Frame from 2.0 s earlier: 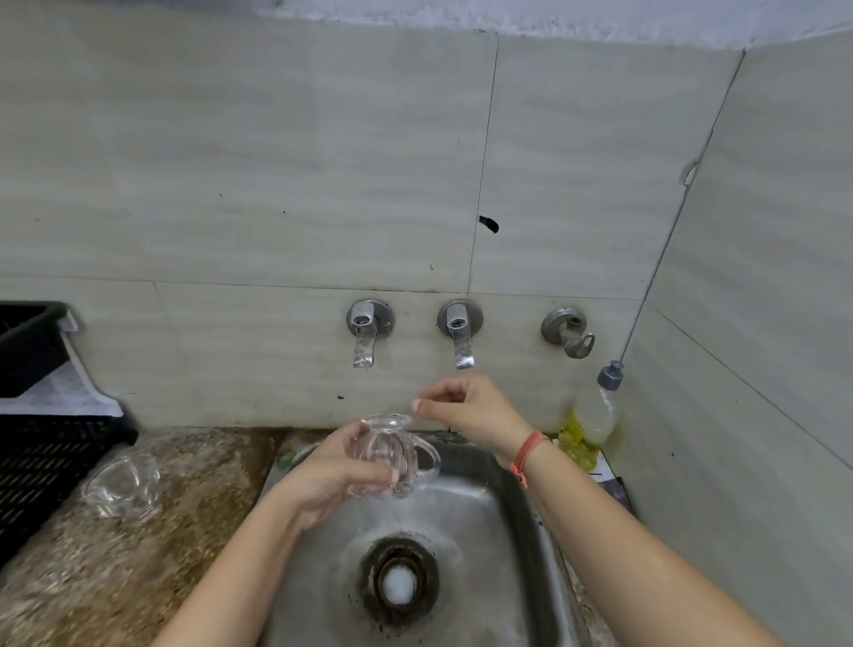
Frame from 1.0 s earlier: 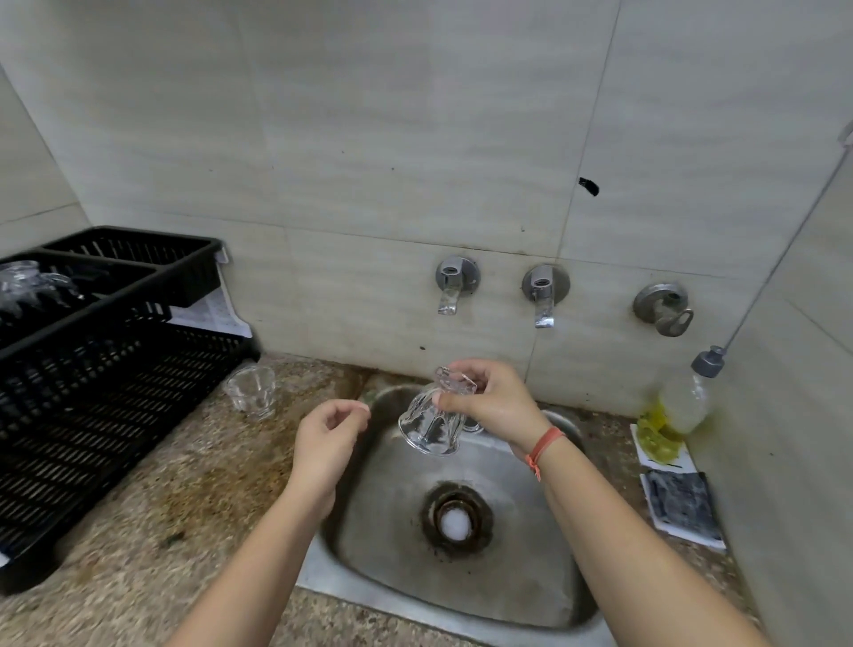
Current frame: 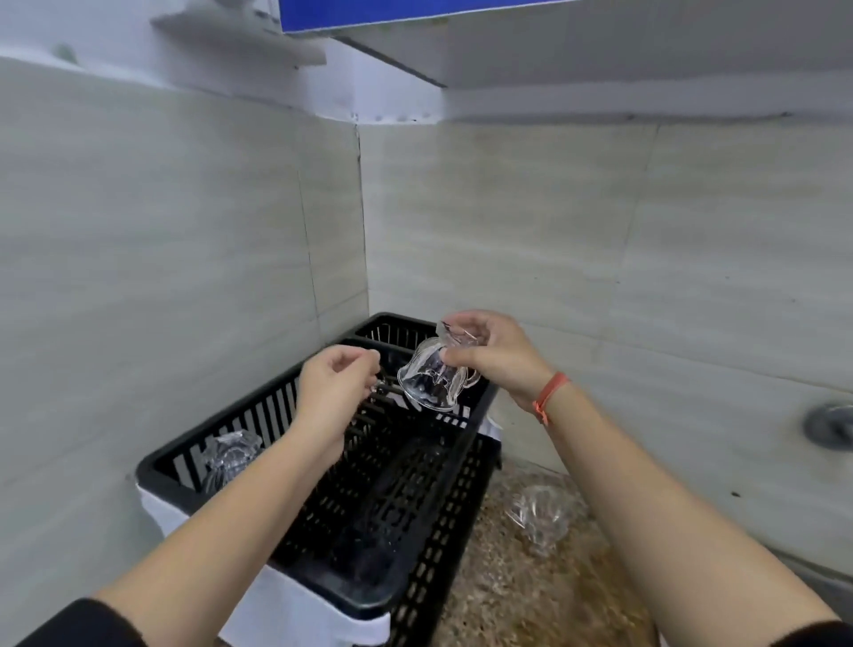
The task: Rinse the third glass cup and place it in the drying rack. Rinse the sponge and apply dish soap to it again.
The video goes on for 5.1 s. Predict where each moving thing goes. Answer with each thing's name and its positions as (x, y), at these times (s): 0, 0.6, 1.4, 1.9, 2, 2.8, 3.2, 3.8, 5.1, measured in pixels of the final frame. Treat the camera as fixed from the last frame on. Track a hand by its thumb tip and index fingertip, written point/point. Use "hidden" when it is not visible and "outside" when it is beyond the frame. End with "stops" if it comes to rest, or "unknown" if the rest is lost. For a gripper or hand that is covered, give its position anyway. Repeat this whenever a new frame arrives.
clear footed glass cup with handle: (437, 371) (444, 413) (446, 412) (446, 412) (446, 412) hidden hidden hidden hidden
left hand: (372, 355)/(378, 357) (401, 355)/(404, 354) (420, 363)/(425, 365) (611, 388)/(619, 395) (715, 426)/(725, 434) outside outside outside outside
right hand: (440, 360)/(442, 324) (437, 402)/(426, 373) (471, 371)/(467, 362) (674, 415)/(672, 408) (787, 453)/(788, 448) outside outside outside outside

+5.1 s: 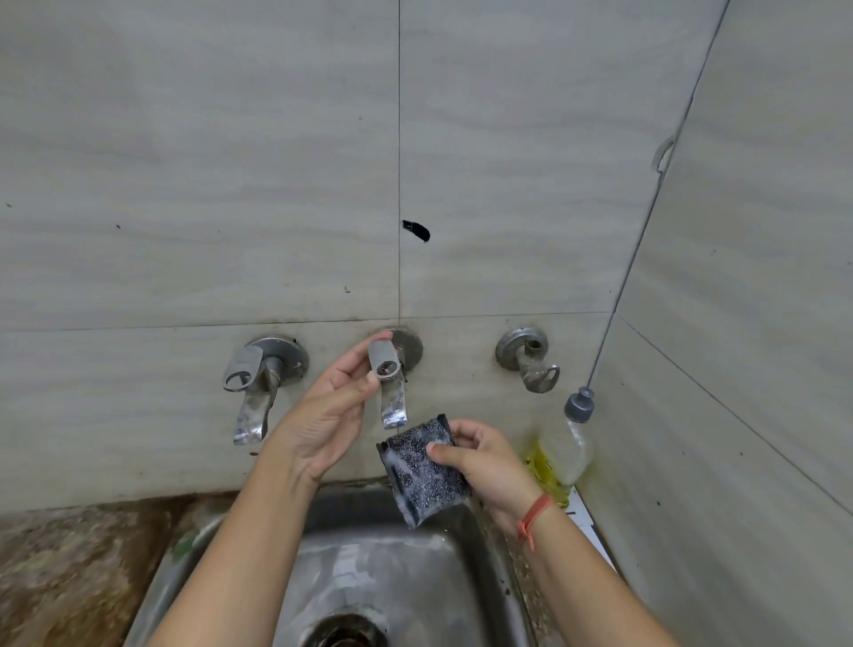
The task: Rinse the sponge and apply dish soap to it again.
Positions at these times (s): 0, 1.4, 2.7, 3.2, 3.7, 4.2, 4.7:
black speckled scrub sponge: (424, 470) (376, 503) (386, 490) (373, 454) (343, 486) (339, 508) (301, 527)
chrome tap lever handle: (384, 359) (399, 339) stops
left hand: (399, 377)/(398, 339) (360, 489)/(354, 490) (372, 477)/(366, 480) (361, 464)/(357, 467) (330, 494)/(328, 498) (322, 509)/(317, 513) (288, 522)/(284, 518)
right hand: (421, 454)/(423, 437) (441, 457)/(437, 462) (449, 461)/(447, 470) (458, 466)/(453, 475) (448, 468)/(443, 475) (427, 470)/(421, 478) (354, 469)/(340, 481)

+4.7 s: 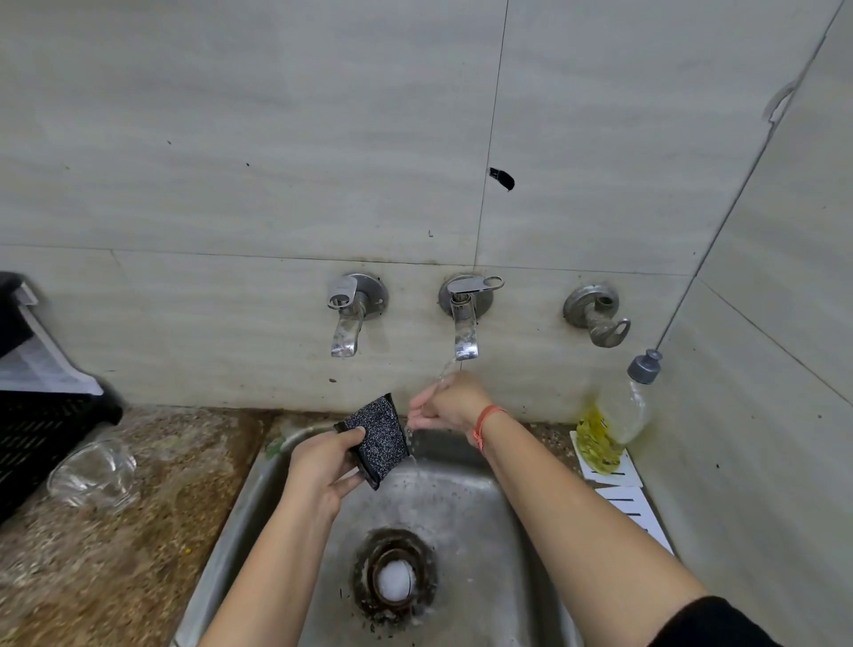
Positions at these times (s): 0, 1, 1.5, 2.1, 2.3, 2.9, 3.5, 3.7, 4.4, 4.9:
black speckled scrub sponge: (375, 440) (420, 426) (435, 438) (431, 443) (427, 439) (392, 475) (382, 485) (385, 485) (403, 478) (463, 450)
yellow dish soap bottle with grey cap: (617, 414) (617, 414) (617, 414) (617, 409) (617, 406) (505, 446) (495, 407) (493, 399) (506, 397) (612, 414)
chrome tap lever handle: (475, 283) (461, 296) stops
left hand: (364, 435)/(361, 431) (411, 419)/(410, 416) (425, 431)/(422, 427) (416, 445)/(417, 446) (411, 443)/(414, 444) (368, 472)/(371, 481) (356, 480)/(358, 491) (359, 480)/(362, 492) (381, 479)/(385, 484) (447, 448)/(448, 449)
right hand: (423, 399)/(410, 406) (467, 306)/(468, 323) (556, 360)/(551, 359) (581, 410)/(611, 417) (585, 409)/(607, 415) (513, 471)/(512, 423) (527, 422)/(498, 379) (530, 407)/(493, 368) (502, 440)/(512, 391) (582, 417)/(611, 414)

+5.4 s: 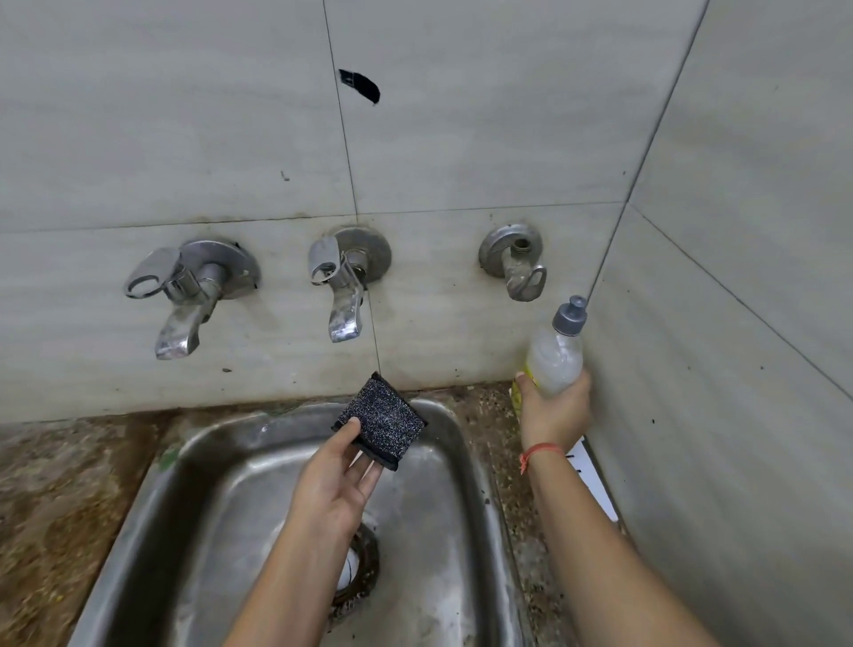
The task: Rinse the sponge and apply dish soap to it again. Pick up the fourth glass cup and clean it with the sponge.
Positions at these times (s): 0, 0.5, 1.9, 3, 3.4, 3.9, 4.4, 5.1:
clear footed glass cup with handle: outside outside outside (279, 569) (296, 583) (229, 597) (243, 563) (252, 536)
black speckled scrub sponge: (381, 420) (380, 468) (69, 525) (356, 556) (400, 543) (208, 618) (180, 599) (249, 531)
left hand: (364, 422)/(366, 421) (354, 463)/(352, 467) outside (230, 622)/(246, 551) (291, 607)/(298, 603) (115, 607)/(208, 595) (116, 563)/(172, 565) (180, 533)/(195, 544)
right hand: (523, 371)/(562, 363) (440, 431)/(438, 431) (72, 530)/(68, 538) (359, 560)/(353, 565) (390, 556)/(399, 530) outside/(213, 595) outside/(130, 634) (202, 529)/(236, 524)

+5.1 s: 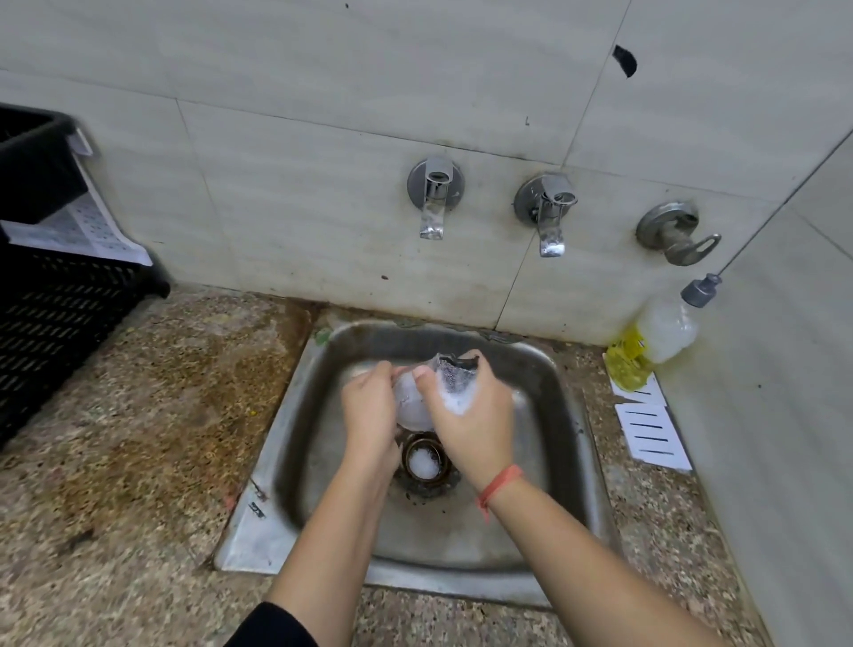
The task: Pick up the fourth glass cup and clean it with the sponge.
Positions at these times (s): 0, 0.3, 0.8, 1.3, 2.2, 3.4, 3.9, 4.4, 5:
clear footed glass cup with handle: (416, 399) (423, 404) (424, 385) (426, 399) (417, 405) (439, 416) (442, 411) (435, 396) (430, 397)
black speckled scrub sponge: (453, 379) (467, 372) (446, 394) (459, 400) (436, 406) (458, 418) (457, 417) (471, 391) (465, 390)
left hand: (390, 373)/(412, 379) (393, 372)/(415, 371) (410, 361)/(424, 369) (422, 371)/(439, 377) (413, 379)/(426, 381) (427, 374)/(425, 372) (426, 370)/(425, 383) (412, 369)/(424, 363) (416, 357)/(434, 363)
right hand: (426, 367)/(438, 374) (426, 355)/(439, 367) (408, 389)/(429, 400) (442, 373)/(435, 390) (418, 388)/(426, 400) (449, 371)/(423, 386) (451, 368)/(429, 385) (451, 358)/(439, 383) (454, 356)/(450, 378)

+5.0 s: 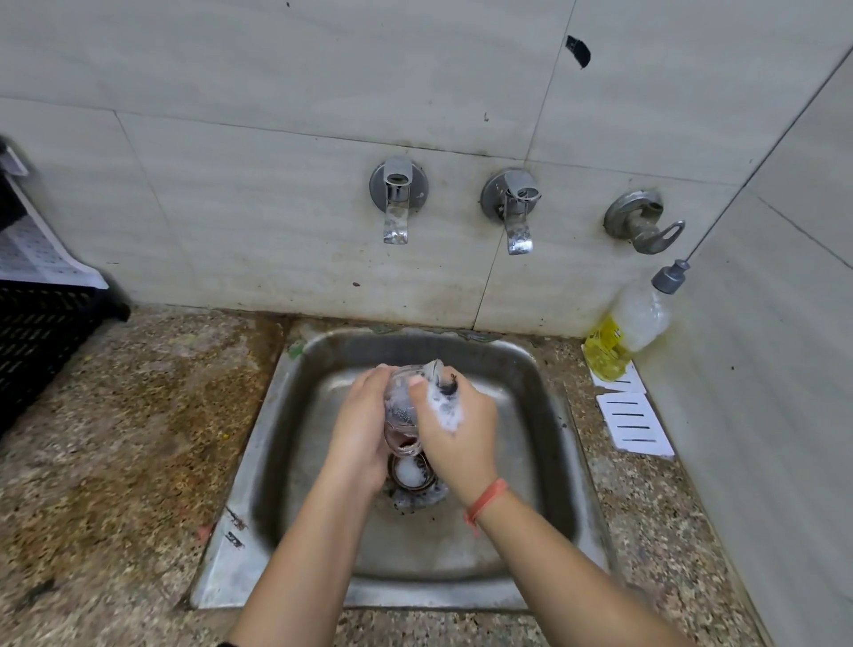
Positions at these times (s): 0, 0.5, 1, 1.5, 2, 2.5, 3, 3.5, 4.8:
clear footed glass cup with handle: (408, 406) (414, 400) (402, 403) (412, 398) (405, 405) (399, 427) (404, 436) (389, 430) (375, 440)
black speckled scrub sponge: (441, 396) (452, 387) (445, 385) (475, 370) (445, 358) (439, 400) (436, 384) (430, 403) (427, 420)
left hand: (390, 365)/(410, 370) (383, 368)/(394, 373) (375, 365)/(391, 361) (396, 374)/(437, 360) (373, 355)/(398, 365) (369, 346)/(377, 380) (379, 367)/(378, 387) (371, 372)/(368, 391) (355, 414)/(381, 408)
right hand: (428, 361)/(426, 384) (423, 356)/(418, 378) (418, 354)/(416, 375) (452, 344)/(471, 378) (421, 353)/(410, 350) (414, 402)/(425, 395) (406, 379)/(407, 358) (395, 406)/(384, 376) (391, 407)/(392, 387)

